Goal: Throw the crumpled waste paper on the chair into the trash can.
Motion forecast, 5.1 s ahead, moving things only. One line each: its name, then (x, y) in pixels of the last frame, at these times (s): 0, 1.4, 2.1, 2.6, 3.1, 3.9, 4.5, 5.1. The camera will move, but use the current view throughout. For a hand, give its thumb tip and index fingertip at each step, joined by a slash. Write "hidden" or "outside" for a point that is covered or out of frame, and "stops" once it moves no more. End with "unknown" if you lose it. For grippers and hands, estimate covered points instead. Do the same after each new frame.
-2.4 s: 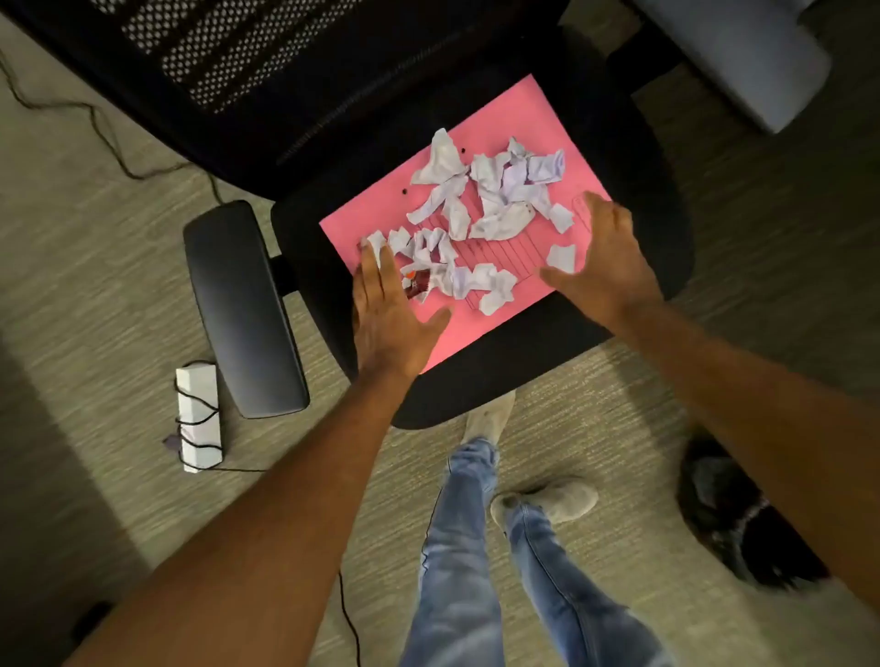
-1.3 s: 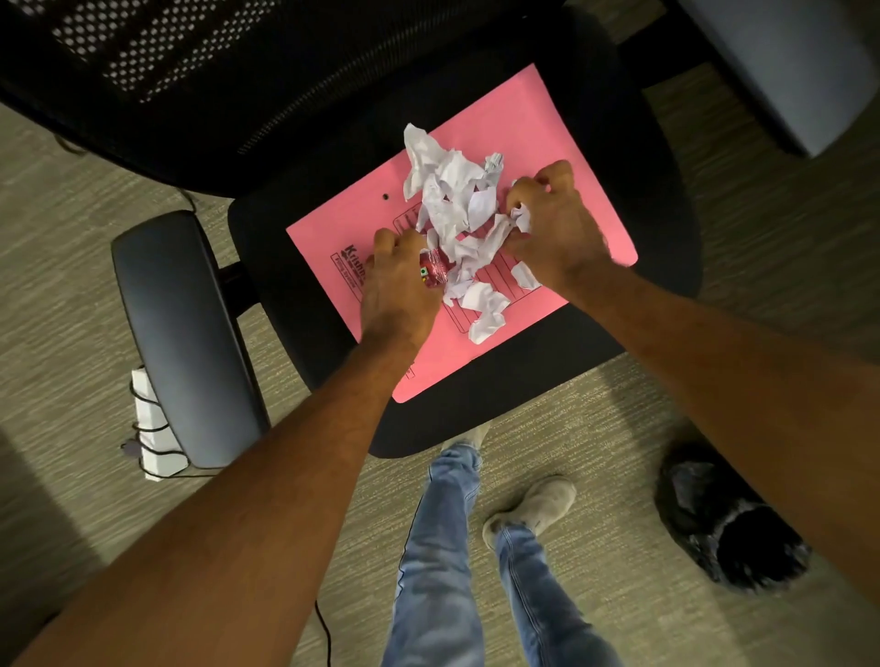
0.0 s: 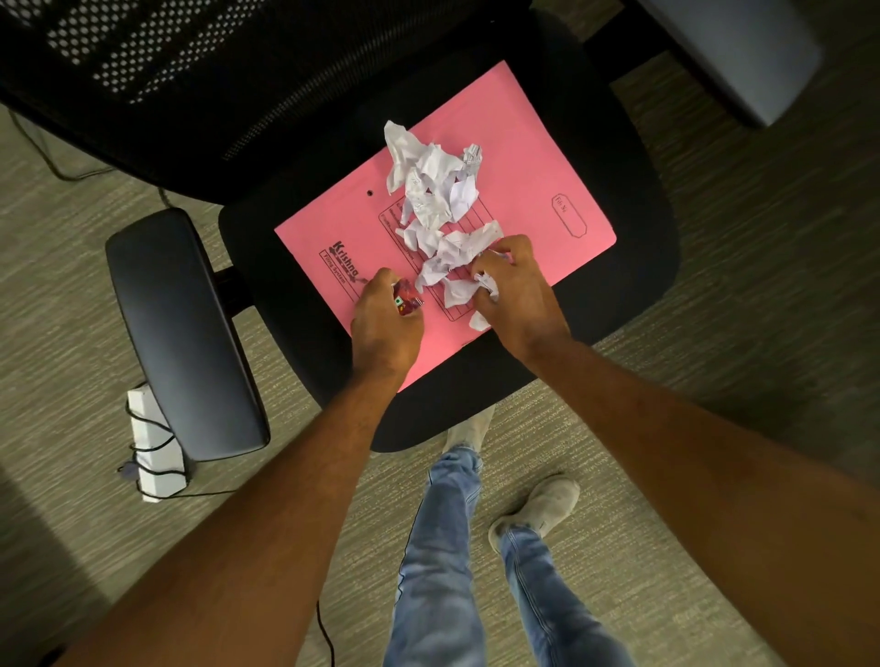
crumpled paper with red wrapper: (406, 297) (741, 488) (748, 509) (739, 506) (739, 506) hidden hidden hidden
crumpled white paper scraps: (484, 289) (797, 540) (756, 559) (740, 512) (740, 512) hidden hidden hidden
crumpled white paper scraps: (415, 172) (415, 172) (415, 172) (415, 172) (415, 172) (415, 172) (415, 172) (422, 195)
left hand: (417, 304)/(406, 284) (809, 544)/(824, 532) (813, 561)/(812, 549) (801, 559)/(793, 528) (843, 561)/(834, 527) (603, 370)/(593, 327) (473, 292)/(409, 187) (447, 259)/(422, 163)
right hand: (478, 292)/(476, 270) (850, 575)/(861, 566) (798, 584)/(808, 583) (800, 573)/(809, 564) (845, 586)/(854, 574) (684, 378)/(704, 334) (474, 280)/(489, 158) (453, 254)/(442, 154)

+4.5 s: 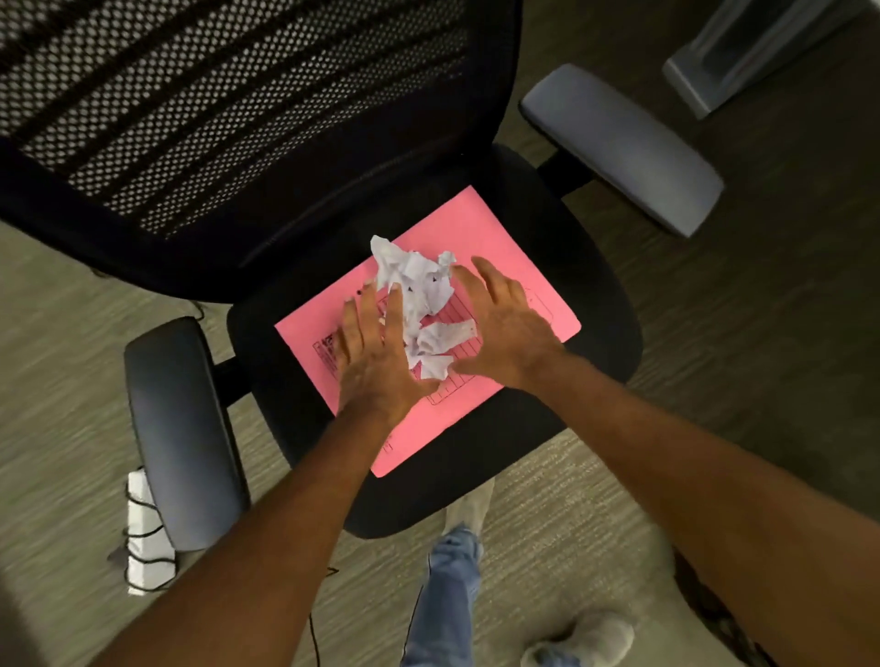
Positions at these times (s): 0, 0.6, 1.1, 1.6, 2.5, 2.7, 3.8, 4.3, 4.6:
crumpled white paper scraps: (401, 275) (405, 291) (409, 342) (437, 339) (782, 529) (841, 600) (792, 598) (775, 600) (775, 600)
crumpled white paper scraps: (437, 316) (431, 312) (433, 321) (497, 339) (828, 571) outside (809, 652) (794, 619) (794, 619)
left hand: (450, 377)/(390, 288) (428, 346)/(404, 265) (419, 342)/(407, 317) (446, 334)/(437, 320) (813, 540)/(819, 537) outside (836, 647)/(813, 618) (854, 654)/(843, 615) outside
right hand: (449, 367)/(457, 264) (431, 343)/(419, 260) (435, 330)/(433, 310) (494, 354)/(499, 339) (821, 583)/(849, 587) (877, 664)/outside outside/(833, 664) outside/(831, 661) outside

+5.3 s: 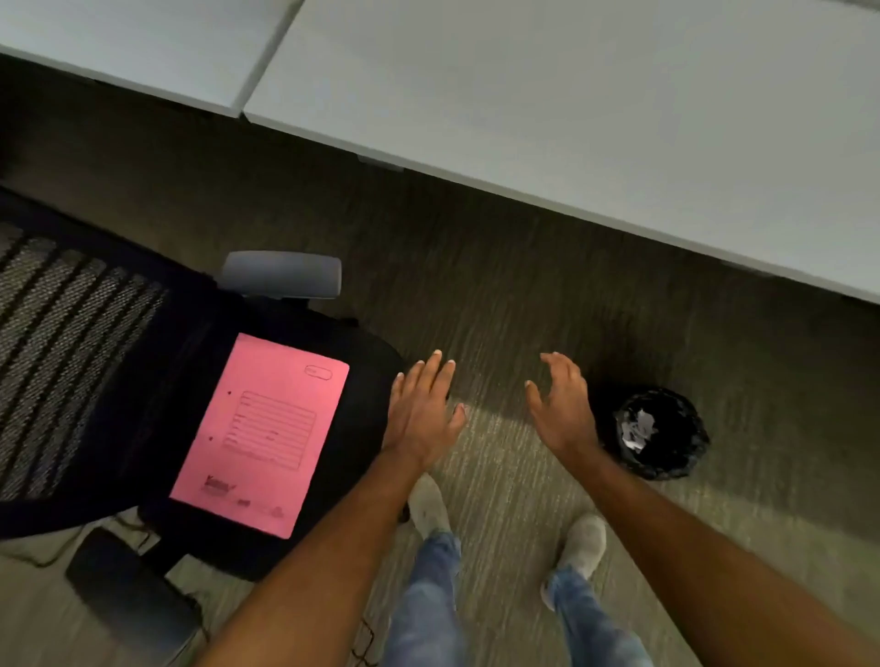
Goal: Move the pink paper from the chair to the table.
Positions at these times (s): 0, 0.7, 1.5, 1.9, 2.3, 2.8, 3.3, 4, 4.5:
pink paper folder: (264, 433) (264, 433) (294, 426) (347, 407) (397, 334) (466, 125) (570, 3) outside outside
left hand: (461, 408)/(449, 363) (231, 444)/(192, 424) (217, 439)/(216, 446) (258, 422)/(264, 430) (296, 331)/(306, 344) (376, 125)/(385, 135) (494, 10)/outside (537, 48)/(518, 12) (536, 11)/outside
right hand: (530, 385)/(545, 359) (328, 420)/(347, 398) (335, 427)/(331, 419) (395, 426)/(392, 410) (456, 352)/(452, 337) (536, 199)/(539, 187) (632, 71)/(631, 55) (592, 68)/(626, 34) (606, 36)/(625, 13)

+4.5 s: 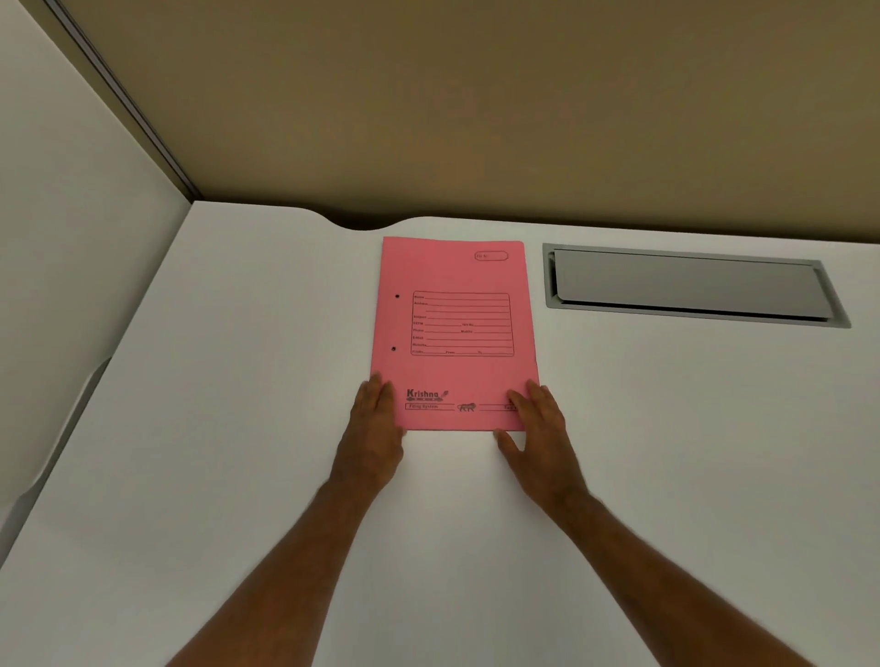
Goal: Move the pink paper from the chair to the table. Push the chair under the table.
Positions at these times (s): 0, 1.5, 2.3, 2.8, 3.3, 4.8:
pink paper folder: (457, 331) (458, 287) stops
left hand: (396, 424)/(383, 377) (399, 386)/(373, 334) outside outside unknown
right hand: (499, 431)/(515, 391) (493, 386)/(525, 341) outside/(576, 647) outside unknown

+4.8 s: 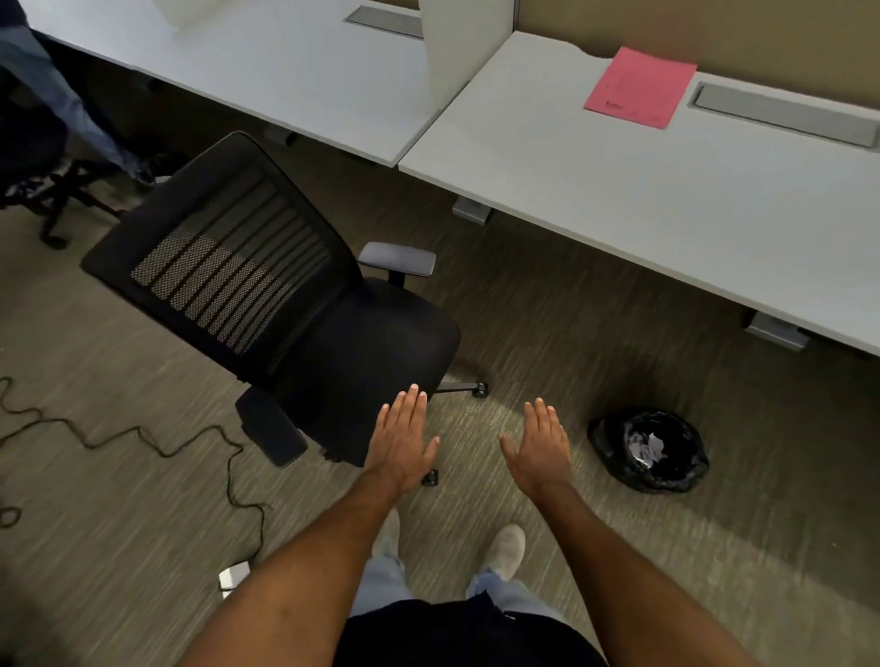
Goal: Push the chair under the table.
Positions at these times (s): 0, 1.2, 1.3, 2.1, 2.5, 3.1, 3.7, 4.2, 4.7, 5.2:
black mesh office chair: (309, 323) (309, 323) (309, 323) (347, 319) (343, 333) (336, 370) (343, 401) (363, 405) (412, 387) (469, 347)
left hand: (433, 436)/(416, 391) (202, 354)/(186, 316) (186, 335)/(166, 297) (128, 224)/(145, 226) (94, 268)/(109, 271) (106, 243)/(111, 225) (94, 325)/(116, 324) (100, 365)/(154, 340) (185, 348)/(240, 318) (329, 308)/(349, 284)
right hand: (501, 434)/(529, 404) (266, 362)/(300, 334) (250, 355)/(286, 326) (79, 276)/(134, 274) (65, 299)/(133, 287) (46, 335)/(114, 300) (58, 404)/(139, 375) (99, 408)/(189, 398) (210, 387)/(278, 378) (371, 342)/(420, 332)

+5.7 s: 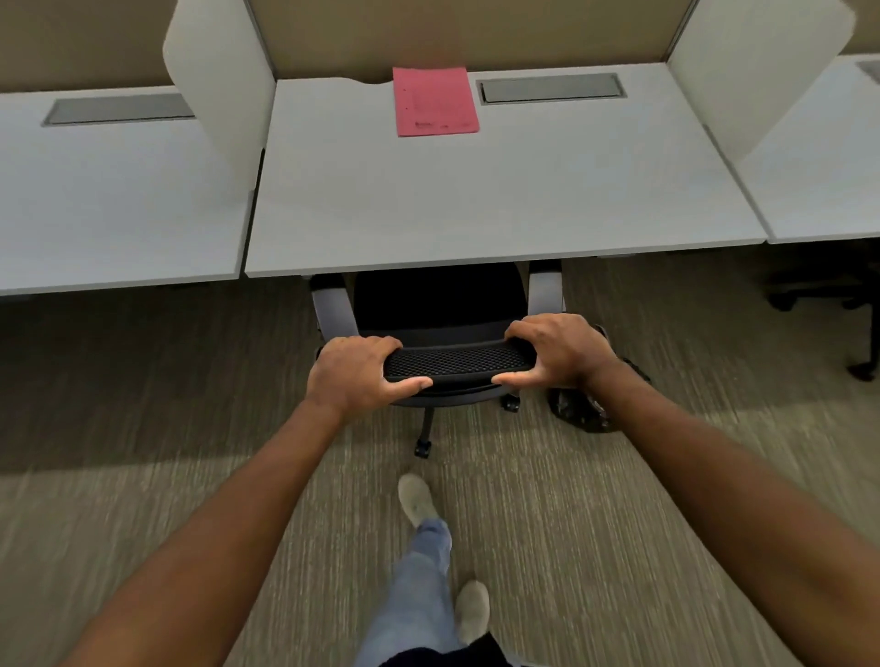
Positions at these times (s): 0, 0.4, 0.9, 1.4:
black mesh office chair: (447, 351) (450, 280) (464, 240) (483, 238)
left hand: (430, 373)/(398, 345) (445, 289)/(414, 277) (456, 235)/(423, 237) (463, 234)/(432, 235)
right hand: (496, 376)/(512, 339) (503, 292)/(519, 269) (509, 242)/(527, 227) (517, 239)/(532, 229)

